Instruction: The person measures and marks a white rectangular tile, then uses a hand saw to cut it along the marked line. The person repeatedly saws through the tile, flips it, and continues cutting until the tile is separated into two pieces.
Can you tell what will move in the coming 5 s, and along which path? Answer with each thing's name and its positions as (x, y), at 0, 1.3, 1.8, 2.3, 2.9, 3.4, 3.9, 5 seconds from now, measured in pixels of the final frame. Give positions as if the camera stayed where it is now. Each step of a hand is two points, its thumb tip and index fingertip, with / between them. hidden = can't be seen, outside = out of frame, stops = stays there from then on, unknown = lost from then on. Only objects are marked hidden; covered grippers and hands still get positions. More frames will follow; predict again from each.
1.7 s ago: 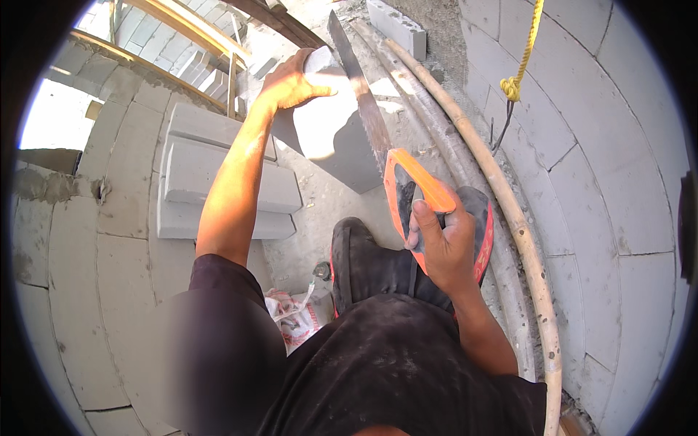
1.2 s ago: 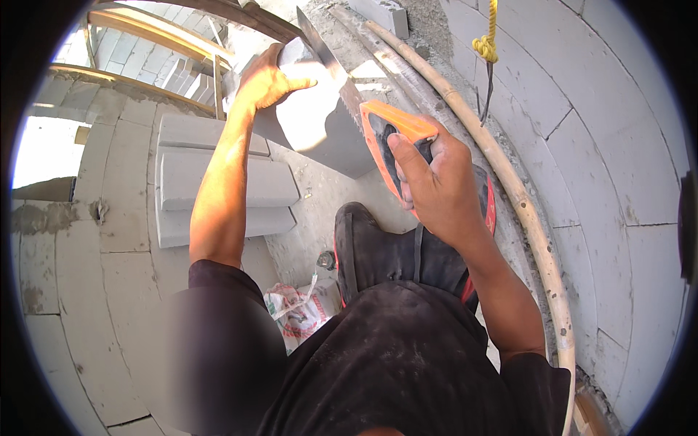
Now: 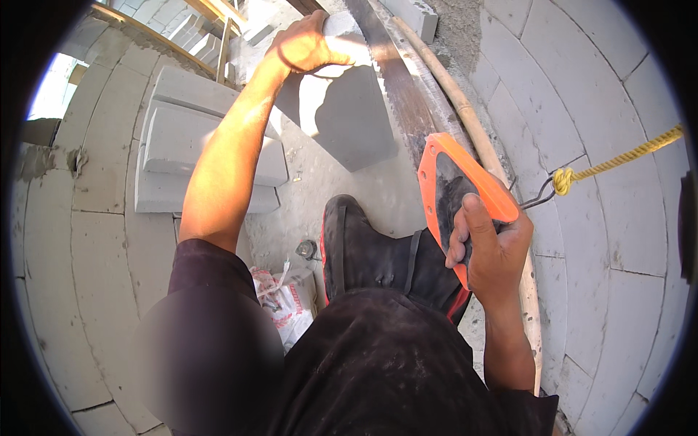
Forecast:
hand saw with orange handle: (420, 131) (412, 139) (419, 116) (422, 146) (396, 85) (393, 93) (410, 124) (390, 98)
right hand: (469, 192)/(457, 176) (441, 203)/(440, 173) (463, 182)/(451, 166) (463, 223)/(458, 195) (427, 132)/(421, 117) (432, 146)/(423, 134) (440, 174)/(438, 156) (420, 138)/(418, 131)

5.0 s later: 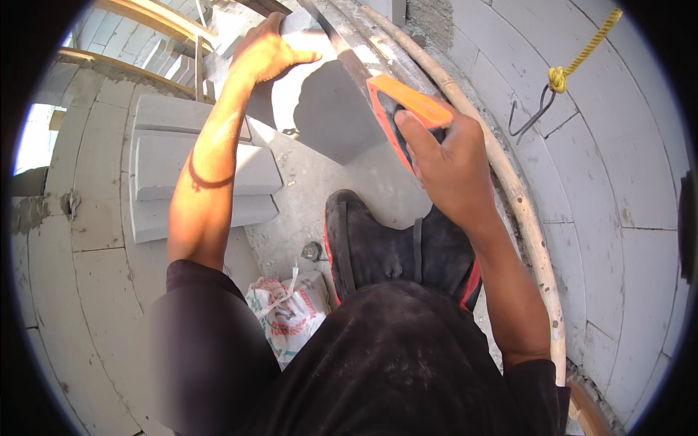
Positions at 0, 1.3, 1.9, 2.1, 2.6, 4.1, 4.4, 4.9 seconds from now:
hand saw with orange handle: (368, 83) (426, 109) (370, 69) (407, 123) (391, 106) (404, 131) (373, 84) (410, 134)
left hand: (314, 54)/(282, 13) (314, 60)/(282, 21) (324, 52)/(290, 14) (330, 38)/(287, 10) (338, 36)/(290, 12) (332, 43)/(284, 15) (322, 46)/(278, 14) (309, 48)/(274, 17)
right hand: (405, 120)/(403, 113) (472, 160)/(465, 145) (412, 106)/(411, 97) (446, 148)/(438, 137) (437, 142)/(426, 126) (434, 182)/(436, 156) (404, 115)/(406, 99) (431, 240)/(450, 175)

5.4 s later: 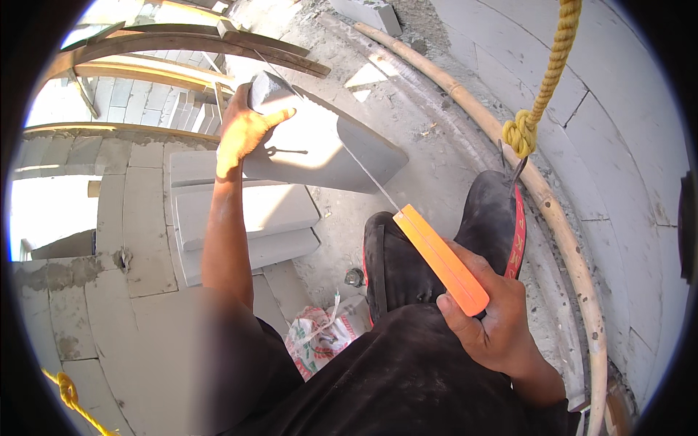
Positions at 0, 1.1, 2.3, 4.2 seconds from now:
hand saw with orange handle: (387, 198) (349, 148) (380, 157) (329, 167)
right hand: (443, 299)/(447, 241) (384, 232)/(390, 181) (415, 220)/(419, 179) (376, 225)/(390, 196)

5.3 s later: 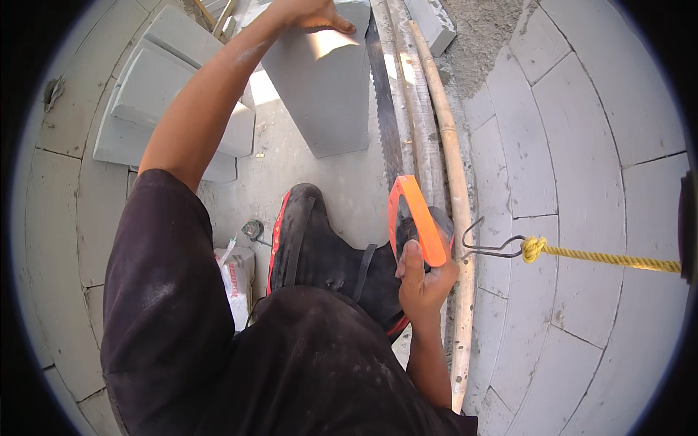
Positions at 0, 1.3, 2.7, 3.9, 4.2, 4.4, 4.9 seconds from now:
hand saw with orange handle: (395, 166) (440, 194) (433, 157) stops
white rectangular block tile: (324, 76) (339, 164) (317, 155) (336, 169) (332, 167) (334, 168) (335, 142)
left hand: (354, 34)/outside (332, 193)/(309, 129) (295, 145)/(284, 142) (316, 139)/(301, 143) (314, 157)/(292, 149) (318, 194)/(300, 184) (323, 145)/(301, 137)
right hand: (412, 245)/(419, 223) (404, 196)/(426, 157) (325, 88)/(348, 89) (352, 156)/(364, 142) (357, 175)/(372, 158) (367, 228)/(381, 214) (384, 168)/(394, 152)

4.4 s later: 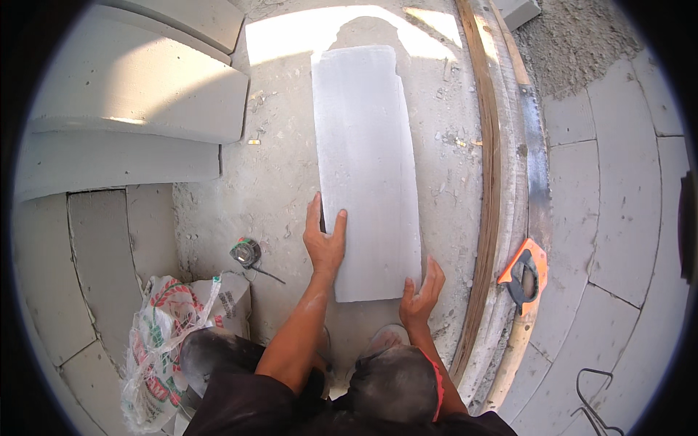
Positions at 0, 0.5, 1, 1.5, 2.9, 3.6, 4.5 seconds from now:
hand saw with orange handle: (538, 202) (538, 202) (536, 211) (440, 155) (402, 118) (400, 58) (394, 73)
white rectangular block tile: (368, 172) (370, 130) (377, 137) (371, 128) (364, 113) stops
left hand: (340, 210)/(313, 191) (351, 134)/(316, 117) (388, 178)/(356, 149) (373, 139)/(346, 116) (377, 146)/(351, 119) stops
right hand: (410, 270)/(431, 250) (450, 189)/(471, 167) (508, 286)/(524, 269) (454, 227)/(470, 202) (414, 192)/(429, 164) (400, 108)/(413, 100) (410, 119)/(420, 109)

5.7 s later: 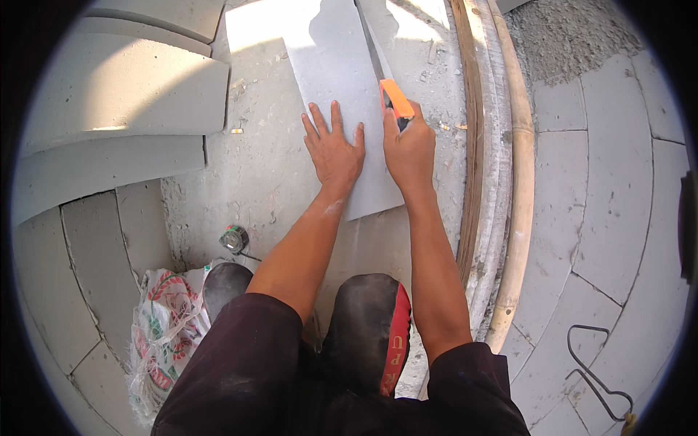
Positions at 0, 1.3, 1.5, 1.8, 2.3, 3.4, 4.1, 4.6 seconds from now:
hand saw with orange handle: (381, 74) (385, 128) (380, 54) (387, 97) (383, 76) (395, 152) (385, 134) (393, 156)
right hand: (388, 121)/(398, 110) (390, 167)/(401, 153) (382, 106)/(396, 101) (393, 152)/(405, 139) (396, 132)/(404, 121) (407, 206)/(418, 184) (393, 182)/(403, 167) (402, 202)/(412, 182)

